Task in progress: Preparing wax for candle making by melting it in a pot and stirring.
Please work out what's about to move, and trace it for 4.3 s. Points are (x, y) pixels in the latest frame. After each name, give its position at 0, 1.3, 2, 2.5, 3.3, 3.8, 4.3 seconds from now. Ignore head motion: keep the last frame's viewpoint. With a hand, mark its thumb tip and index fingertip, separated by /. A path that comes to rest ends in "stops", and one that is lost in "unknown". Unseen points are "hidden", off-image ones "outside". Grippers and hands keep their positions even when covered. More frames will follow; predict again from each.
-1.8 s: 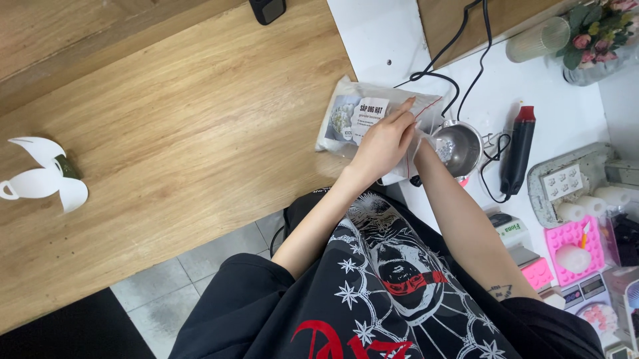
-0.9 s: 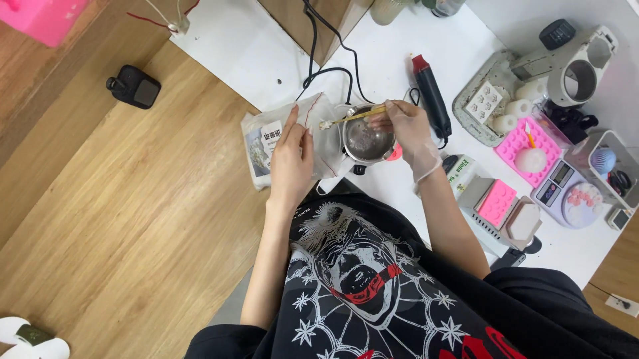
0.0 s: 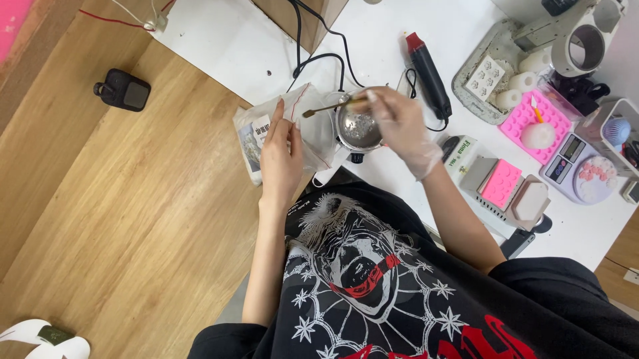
clear plastic bag of wax pellets: (275, 138) (275, 142) (281, 139) (276, 144) (257, 145) (263, 143) (264, 141)
long gold spoon: (337, 106) (312, 114) (401, 114) (359, 115) hidden hidden (317, 110)
right hand: (375, 93)/(363, 91) (319, 106)/(313, 112) (431, 113)/(420, 112) (397, 108)/(387, 105) (303, 103)/(296, 95) (296, 115)/(289, 105) (334, 93)/(326, 104)

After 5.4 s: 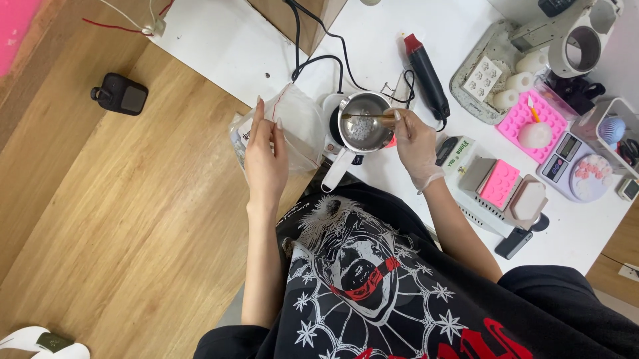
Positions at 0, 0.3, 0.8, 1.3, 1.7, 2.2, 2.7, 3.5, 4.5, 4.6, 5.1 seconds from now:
clear plastic bag of wax pellets: (280, 132) (277, 134) (275, 135) (266, 138) (247, 154) (238, 153) (252, 147) (271, 137) (262, 150) (256, 152) (248, 163)
long gold spoon: (371, 116) (365, 117) (366, 127) (352, 108) hidden hidden hidden (359, 104) (297, 126) hidden hidden
left hand: (277, 125)/(274, 135) (277, 126)/(274, 135) (277, 126)/(275, 136) (277, 127)/(274, 139) (272, 136)/(269, 136) (276, 130)/(273, 130) (285, 133)/(284, 130) (290, 134)/(289, 138) (286, 137)/(286, 137) stops
right hand: (397, 118)/(391, 110) (391, 118)/(383, 111) (392, 119)/(385, 117) (392, 97)/(380, 99) (278, 115)/(275, 111) (288, 100)/(280, 92) (286, 115)/(281, 108) (395, 88)/(385, 94) (306, 120)/(299, 119) (292, 125)/(286, 125) (290, 120)/(285, 109)

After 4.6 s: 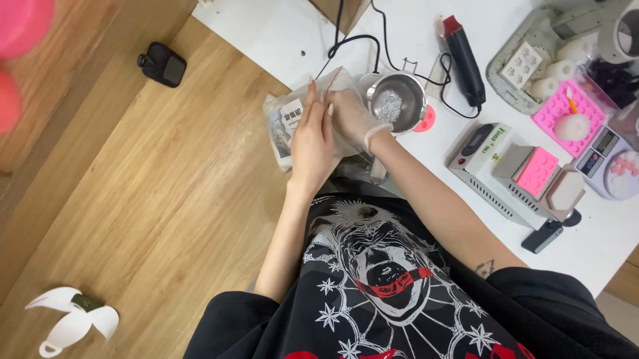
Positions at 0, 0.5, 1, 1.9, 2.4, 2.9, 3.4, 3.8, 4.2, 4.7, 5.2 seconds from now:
clear plastic bag of wax pellets: (302, 122) (297, 132) (295, 131) (306, 125) (316, 124) (286, 123) (163, 91) (134, 129) (115, 138) stops
long gold spoon: hidden hidden hidden (400, 102) (422, 104) (427, 100) (416, 96) (420, 110) (415, 114) (404, 113) (396, 116)
left hand: (327, 113)/(326, 111) (329, 116)/(328, 110) (330, 118)/(328, 115) (326, 118)/(323, 118) (321, 117)/(318, 119) (258, 109)/(264, 117) (125, 112)/(152, 112) (76, 129)/(74, 130) (280, 147)/(290, 146) (356, 151)/(362, 157) (356, 144)/(362, 147)
right hand: (331, 105)/(324, 105) (324, 106)/(319, 95) (329, 105)/(320, 100) (437, 91)/(424, 97) (451, 113)/(443, 105) (473, 99)/(456, 101) (456, 94)/(441, 95) (463, 107)/(448, 108) (432, 114)/(431, 106) (418, 111)/(418, 105) (419, 113)/(415, 109)

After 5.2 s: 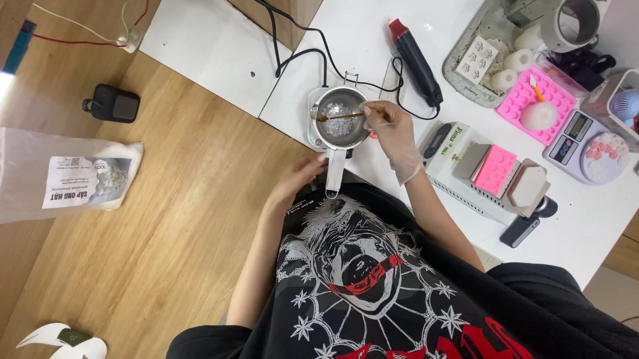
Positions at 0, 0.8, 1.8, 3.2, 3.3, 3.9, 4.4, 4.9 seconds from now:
left hand: (309, 150)/(321, 151) (338, 160)/(341, 168) (339, 167)/(341, 172) (340, 167)/(341, 172) (340, 167)/(342, 172) (340, 166)/(342, 171) stops
right hand: (366, 111)/(363, 107) (371, 109)/(360, 111) (361, 118)/(353, 118) (350, 121)/(345, 121) (349, 122)/(346, 123) (353, 125)/(348, 125) (348, 125)/(344, 125) (344, 117)/(339, 114)

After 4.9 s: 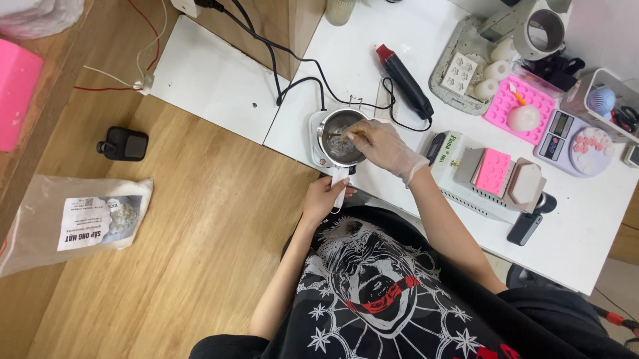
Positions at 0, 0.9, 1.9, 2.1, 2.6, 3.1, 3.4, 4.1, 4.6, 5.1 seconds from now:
long gold spoon: (346, 135) (360, 132) (367, 129) (362, 138) (349, 140) (359, 136) (358, 161) (364, 159) (355, 162) (373, 145)
left hand: (347, 181)/(348, 185) (342, 179)/(344, 183) (340, 180)/(343, 183) (340, 180)/(342, 184) (340, 180)/(342, 183) (339, 179)/(342, 181) (339, 178)/(344, 182) (335, 176)/(348, 187) stops
right hand: (352, 135)/(347, 134) (369, 130)/(363, 130) (368, 128)/(371, 129) (366, 130)/(369, 132) (357, 131)/(359, 136) (368, 128)/(362, 133) (366, 166)/(360, 160) (371, 173)/(366, 163) (370, 181)/(362, 164) (378, 160)/(370, 151)

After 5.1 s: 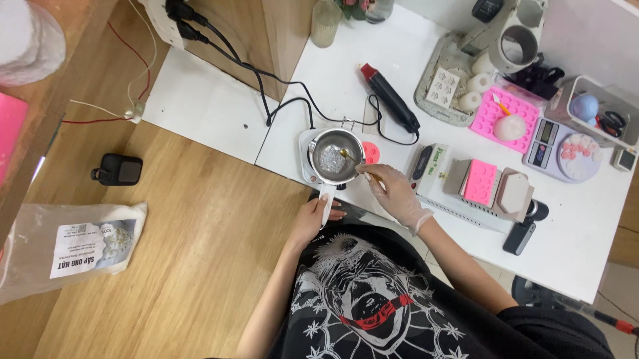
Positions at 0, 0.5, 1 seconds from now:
long gold spoon: (360, 167) (353, 152) (352, 154)
left hand: (325, 196)/(337, 205) (323, 205)/(324, 210) (327, 211)/(310, 206)
right hand: (366, 181)/(358, 172) (368, 154)/(361, 143) (372, 154)/(365, 143)

